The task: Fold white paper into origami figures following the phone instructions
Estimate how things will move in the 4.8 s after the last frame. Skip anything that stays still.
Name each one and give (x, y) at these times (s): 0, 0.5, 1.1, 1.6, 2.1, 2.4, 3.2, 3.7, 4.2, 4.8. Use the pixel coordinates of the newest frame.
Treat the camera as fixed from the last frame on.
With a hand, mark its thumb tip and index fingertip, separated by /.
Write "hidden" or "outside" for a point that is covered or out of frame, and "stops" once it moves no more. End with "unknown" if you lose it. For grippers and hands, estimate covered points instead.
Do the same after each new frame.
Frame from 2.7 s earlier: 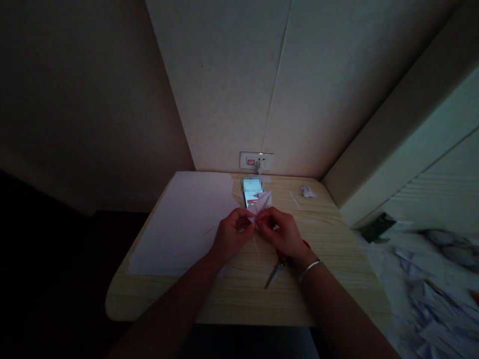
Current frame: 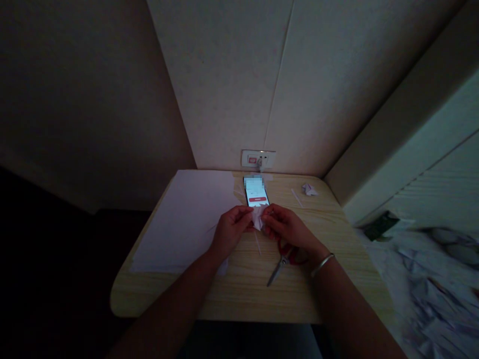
partly folded white paper origami: (257, 216) (257, 216) (263, 210) (265, 208) (263, 209) (265, 207) (253, 203) (252, 201) (254, 203) (256, 206)
left hand: (254, 214)/(254, 211) (255, 221)/(255, 208) (262, 226)/(259, 206) (261, 222)/(257, 219) (260, 222)/(251, 223) (262, 227)/(260, 218) (253, 214)/(249, 215) (253, 212)/(242, 214) (255, 212)/(245, 203) (249, 209)/(247, 206)
right hand: (263, 218)/(264, 221) (260, 219)/(260, 220) (268, 206)/(266, 200) (268, 207)/(268, 191) (264, 211)/(264, 193) (268, 208)/(272, 190) (257, 218)/(258, 214) (256, 212)/(259, 214) (258, 211)/(271, 213) (266, 210)/(261, 202)

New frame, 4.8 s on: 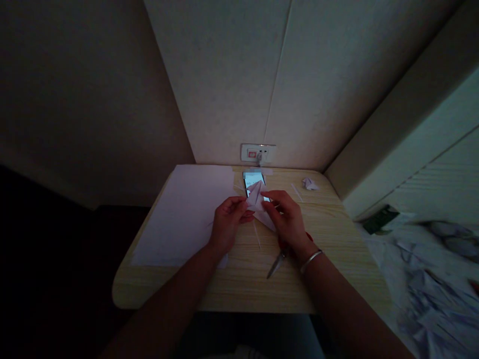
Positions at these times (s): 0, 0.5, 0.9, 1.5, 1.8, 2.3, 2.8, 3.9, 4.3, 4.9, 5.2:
partly folded white paper origami: (255, 200) (254, 210) (253, 214) (254, 212) (254, 212) (255, 208) (256, 206) (258, 203) (256, 201) (254, 200) (254, 210)
left hand: (248, 203)/(246, 201) (247, 203)/(248, 202) (249, 204)/(251, 205) (250, 205)/(252, 204) (250, 206)/(253, 204) (253, 212)/(254, 202) (256, 216)/(256, 202) (258, 212)/(249, 192) (255, 209)/(248, 201) (251, 207)/(240, 197) (249, 207)/(249, 193)
right hand: (265, 204)/(260, 196) (260, 216)/(259, 215) (257, 223)/(258, 226) (256, 220)/(259, 226) (257, 220)/(258, 225) (261, 214)/(259, 215) (260, 213)/(261, 217) (260, 209)/(264, 203) (260, 209)/(262, 194) (260, 206)/(269, 183) (263, 209)/(257, 201)

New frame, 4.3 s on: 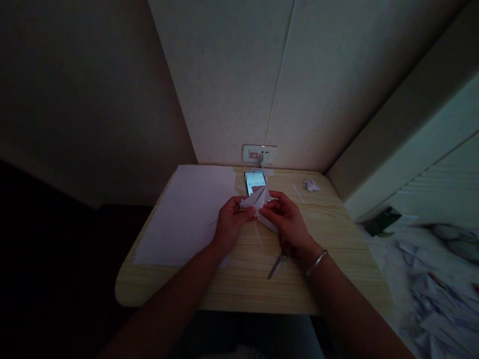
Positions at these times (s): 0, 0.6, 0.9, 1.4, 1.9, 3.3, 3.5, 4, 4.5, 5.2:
partly folded white paper origami: (258, 201) (256, 201) (256, 210) (255, 212) (256, 213) (257, 221) stops
left hand: (256, 210)/(250, 202) (253, 207)/(242, 197) (251, 207)/(251, 193) (251, 205)/(250, 203) (250, 204)/(252, 200) (254, 208)/(258, 208) stops
right hand: (261, 210)/(264, 195) (262, 207)/(271, 184) (265, 210)/(259, 202) (259, 216)/(253, 205) (265, 209)/(259, 203) (263, 212)/(269, 210) (262, 212)/(268, 209) (262, 213)/(265, 206) stops

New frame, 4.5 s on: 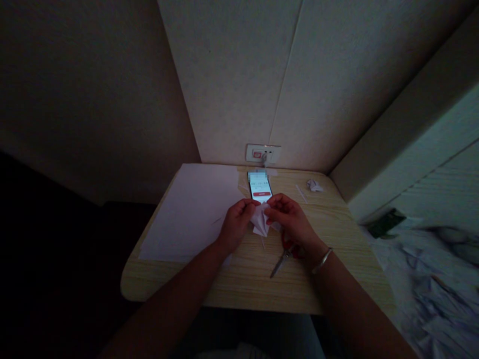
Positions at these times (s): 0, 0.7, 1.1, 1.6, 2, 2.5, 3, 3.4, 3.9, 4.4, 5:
left hand: (256, 205)/(259, 206) (255, 205)/(259, 206) (258, 209)/(264, 206) (258, 206)/(261, 204) (259, 206)/(262, 205) (261, 212)/(261, 202) (261, 209)/(261, 202) (261, 209)/(262, 203) (261, 209)/(261, 202) (262, 211)/(265, 206) (263, 212)/(266, 207)
right hand: (266, 212)/(269, 205) (265, 212)/(268, 206) (266, 211)/(269, 204) (267, 209)/(268, 202) (267, 208)/(268, 202) (269, 211)/(264, 208) (271, 213)/(262, 209) (272, 213)/(262, 209) (271, 213)/(262, 209) (272, 214)/(264, 212) (272, 216)/(264, 214)

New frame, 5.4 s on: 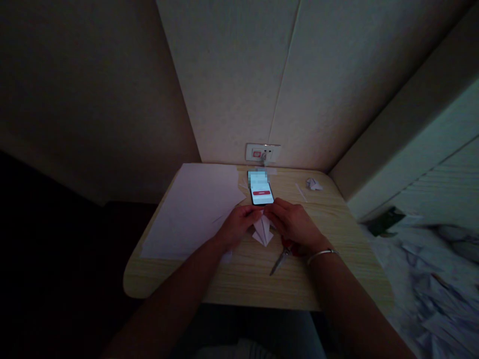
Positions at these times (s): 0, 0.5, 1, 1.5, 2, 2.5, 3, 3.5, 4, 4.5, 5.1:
partly folded white paper origami: (263, 228) (260, 220) (260, 221) (263, 225) (265, 223) (266, 222) (263, 218) (263, 219) (264, 223) (267, 219) (264, 219)
left hand: (265, 212)/(268, 210) (258, 207)/(260, 204) (259, 206)/(261, 203) (265, 211)/(268, 208) (263, 210)/(266, 205) (264, 213)/(267, 206) (261, 210)/(257, 209) (261, 208)/(258, 209) (262, 211)/(256, 209) (264, 216)/(263, 207) (261, 212)/(258, 204)
right hand: (268, 214)/(265, 215) (267, 211)/(263, 211) (266, 213)/(264, 208) (275, 215)/(276, 215) (270, 209)/(276, 209) (268, 208)/(274, 206) (264, 210)/(267, 213) (264, 211)/(262, 206) (263, 212)/(261, 206) (267, 211)/(265, 200) (265, 207)/(264, 201)

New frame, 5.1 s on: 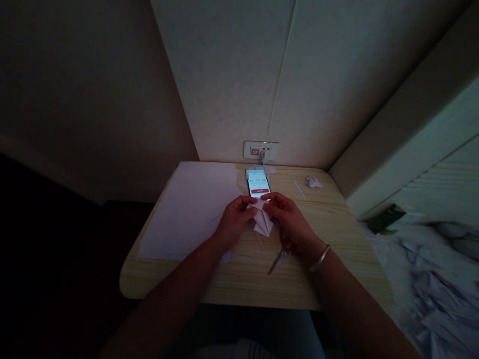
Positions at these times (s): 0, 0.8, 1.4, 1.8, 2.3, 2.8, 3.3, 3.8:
partly folded white paper origami: (262, 217) (251, 220) (255, 213) (254, 213) (259, 212) (261, 212) (261, 213) (258, 217)
left hand: (259, 211)/(256, 203) (253, 209)/(251, 203) (253, 203)/(249, 200) (251, 202)/(248, 203) (257, 211)/(254, 205) (255, 215)/(257, 209) (259, 216)/(262, 216) (257, 209)/(255, 202)
right hand: (263, 206)/(263, 200) (258, 209)/(258, 208) (264, 203)/(264, 204) (261, 208)/(262, 210) stops

